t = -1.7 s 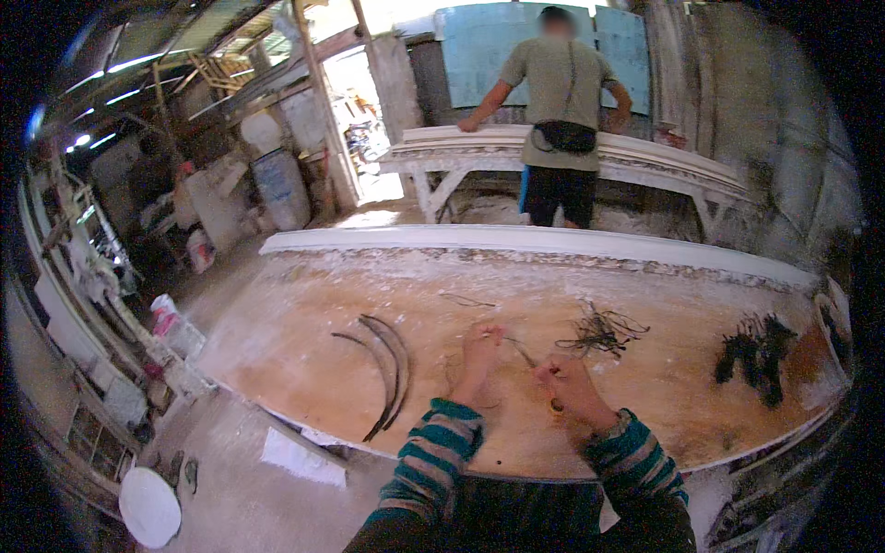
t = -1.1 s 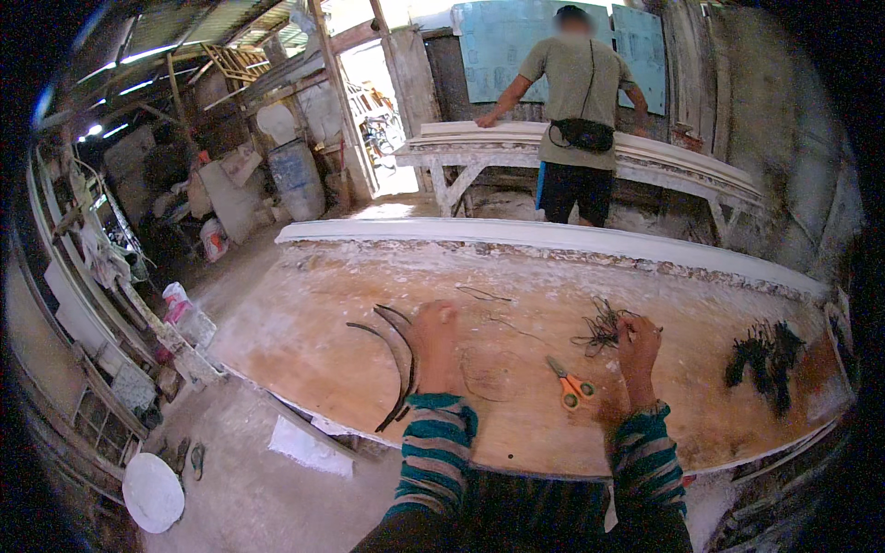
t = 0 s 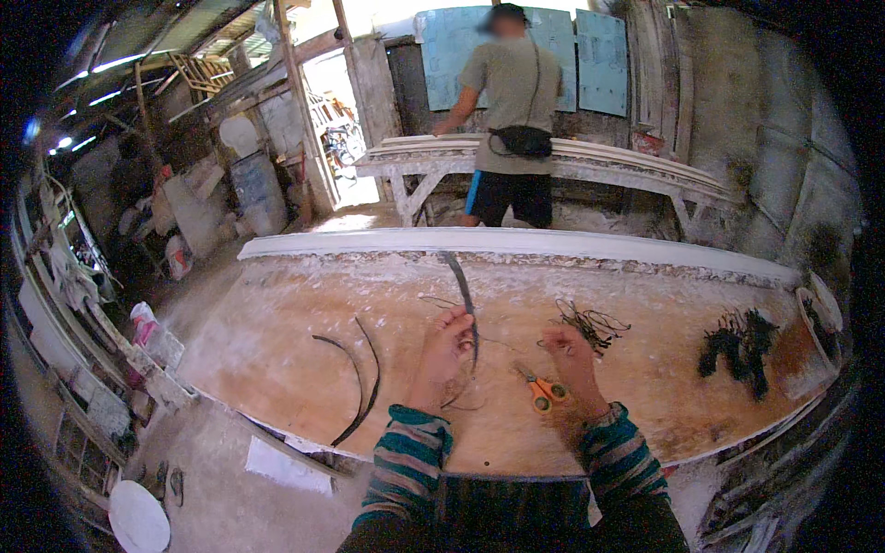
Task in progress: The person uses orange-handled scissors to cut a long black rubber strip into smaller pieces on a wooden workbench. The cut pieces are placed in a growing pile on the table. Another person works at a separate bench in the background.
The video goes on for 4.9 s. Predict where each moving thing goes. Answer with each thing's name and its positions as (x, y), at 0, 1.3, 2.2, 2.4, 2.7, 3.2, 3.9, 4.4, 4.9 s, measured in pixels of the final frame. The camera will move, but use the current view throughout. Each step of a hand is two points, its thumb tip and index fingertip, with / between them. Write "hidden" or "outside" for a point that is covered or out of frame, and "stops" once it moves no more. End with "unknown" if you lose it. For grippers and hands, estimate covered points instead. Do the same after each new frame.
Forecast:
wide black rubber strip: (473, 325) (517, 335) (518, 343) (517, 345) (515, 344) (520, 343) stops
left hand: (470, 317)/(470, 312) (506, 333)/(504, 331) (512, 337)/(507, 326) (507, 334)/(505, 327) (501, 333)/(505, 334) (513, 336)/(514, 340) (512, 340)/(514, 343) (515, 343)/(520, 343) (517, 345)/(511, 349)
right hand: (544, 342)/(547, 335) (521, 348)/(515, 345) (518, 350)/(519, 337) (518, 348)/(515, 337) (519, 348)/(514, 337) (520, 347)/(517, 340) (522, 347)/(518, 341) (523, 345)/(522, 341) (525, 345)/(528, 348)

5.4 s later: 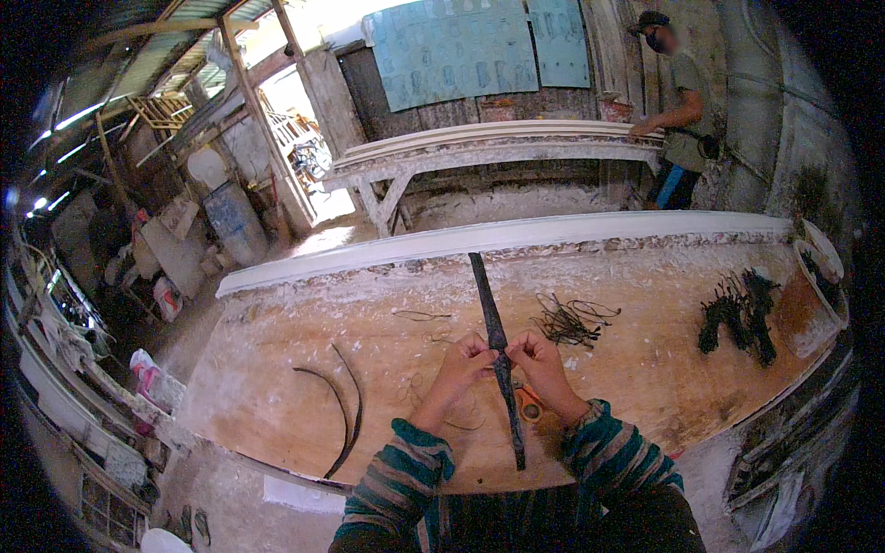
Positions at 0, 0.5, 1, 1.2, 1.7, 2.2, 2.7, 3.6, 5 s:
right hand: (508, 349)/(510, 354) (507, 351)/(512, 343) (503, 364)/(507, 342) (507, 357)/(513, 338) (504, 362)/(508, 338) (506, 356)/(514, 335) (513, 349)/(520, 329) (504, 361)/(504, 344) (507, 351)/(506, 352)

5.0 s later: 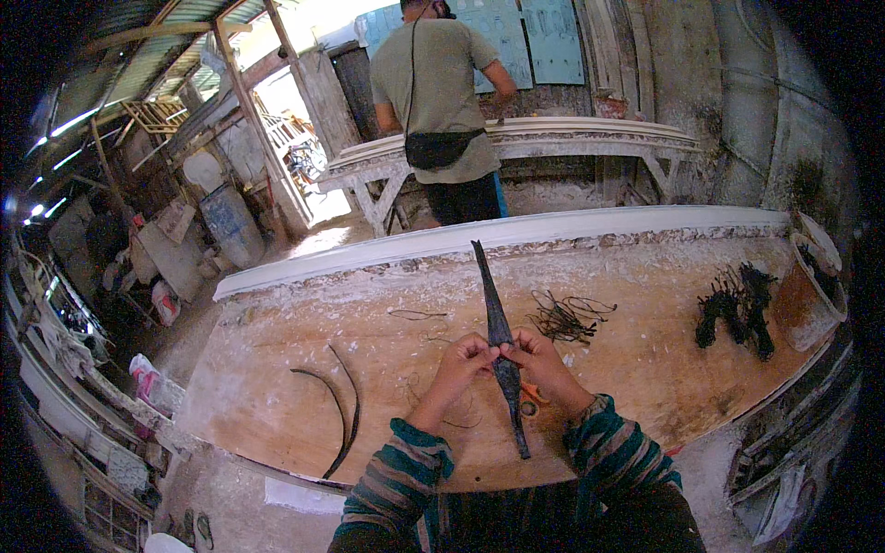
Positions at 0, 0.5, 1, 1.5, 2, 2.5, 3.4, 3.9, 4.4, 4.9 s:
wide black rubber strip: (502, 348) (507, 353) (514, 362) (506, 374) (503, 383) (506, 388) (497, 365) (491, 359) (501, 355) (491, 350)
right hand: (502, 348)/(501, 350) (504, 347)/(503, 351) (509, 340)/(508, 343) (510, 339)/(509, 344) (510, 339)/(512, 348) (504, 348)/(509, 358) (508, 351)/(507, 354) (494, 363)/(505, 371) (507, 344)/(509, 354) (500, 356)/(503, 361)

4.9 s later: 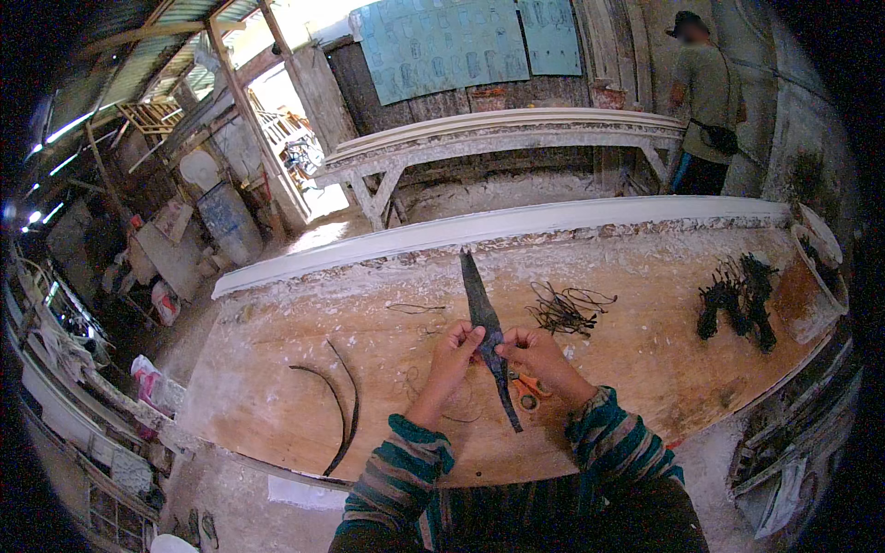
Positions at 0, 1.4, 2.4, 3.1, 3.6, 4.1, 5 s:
wide black rubber strip: (489, 343) (478, 349) (494, 337) (498, 340) (492, 346) (355, 335) (489, 348)
narrow black rubber strip: hidden hidden hidden hidden hidden (452, 336) (512, 377)
left hand: (484, 330)/(482, 339) (480, 330)/(481, 330) (498, 345)/(494, 348) (501, 350)/(507, 342) (495, 345)/(500, 341) (325, 319)/(332, 316) (497, 343)/(490, 338)
right hand: (500, 349)/(502, 354) (490, 372)/(498, 366) (507, 346)/(511, 349) (508, 349)/(516, 350) (506, 350)/(510, 353) (512, 362)/(522, 358) (502, 341)/(500, 350)

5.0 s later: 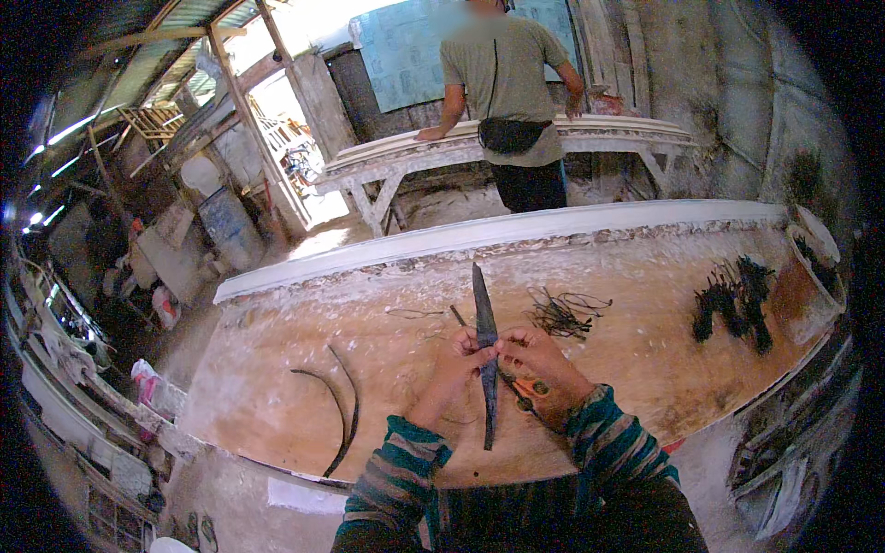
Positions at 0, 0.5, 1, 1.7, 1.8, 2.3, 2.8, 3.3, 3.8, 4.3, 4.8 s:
wide black rubber strip: (488, 351) (493, 344) (495, 343) (495, 349) (495, 348) (435, 343) (312, 338) (424, 323) (494, 351) stops
narrow black rubber strip: hidden hidden hidden hidden hidden (480, 338) (522, 351) (515, 369) (521, 379) stops
left hand: (496, 347)/(489, 341) (498, 350)/(490, 347) (495, 351)/(492, 352) (497, 347)/(502, 348) (497, 348)/(502, 348) (414, 327)/(423, 321) (296, 338)/(301, 332) (415, 320)/(419, 320) (490, 347)/(490, 348) (495, 350)/(493, 348) (499, 354)/(502, 352)
right hand: (501, 345)/(498, 353) (504, 348)/(505, 353) (506, 351)/(512, 354) (505, 350)/(510, 354) (505, 350)/(510, 354) (510, 359)/(519, 356) (520, 361)/(531, 354) (510, 356)/(520, 356) (498, 350)/(501, 358) (505, 348)/(508, 357) (504, 356)/(514, 357)

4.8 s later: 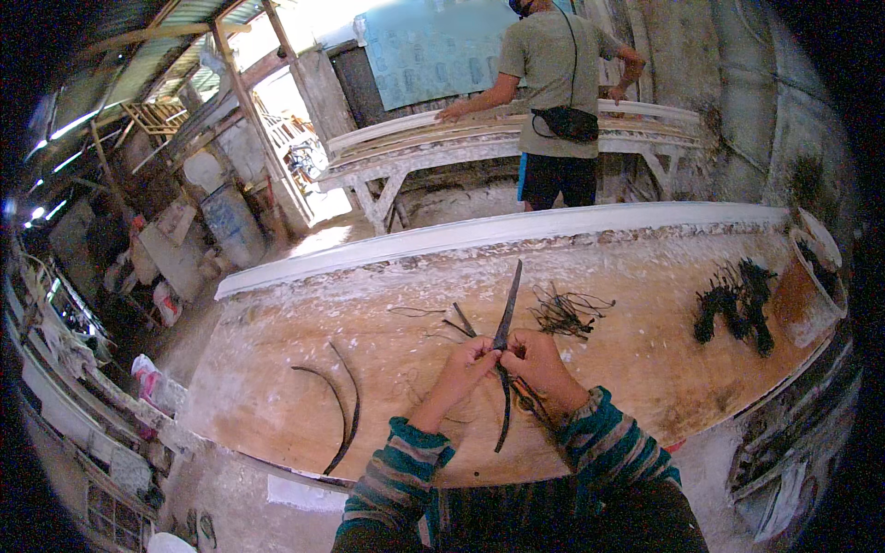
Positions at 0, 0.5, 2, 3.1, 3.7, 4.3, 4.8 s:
wide black rubber strip: (499, 353) (498, 349) (326, 333) (508, 325) (483, 347) (495, 313) (543, 294)
thin black rubber strand: hidden hidden (550, 334) (523, 394) stops
left hand: (499, 354)/(502, 351) (496, 355)/(502, 351) (316, 329)/(320, 324) (457, 341)/(460, 335) (412, 321)/(414, 314) (411, 323)/(413, 316) (419, 332)/(422, 325)
right hand: (504, 356)/(513, 357) (497, 361)/(505, 355) (547, 314)/(556, 320) (544, 301)/(518, 318) (512, 359)/(509, 359) (552, 313)/(543, 320) (583, 294)/(575, 293)

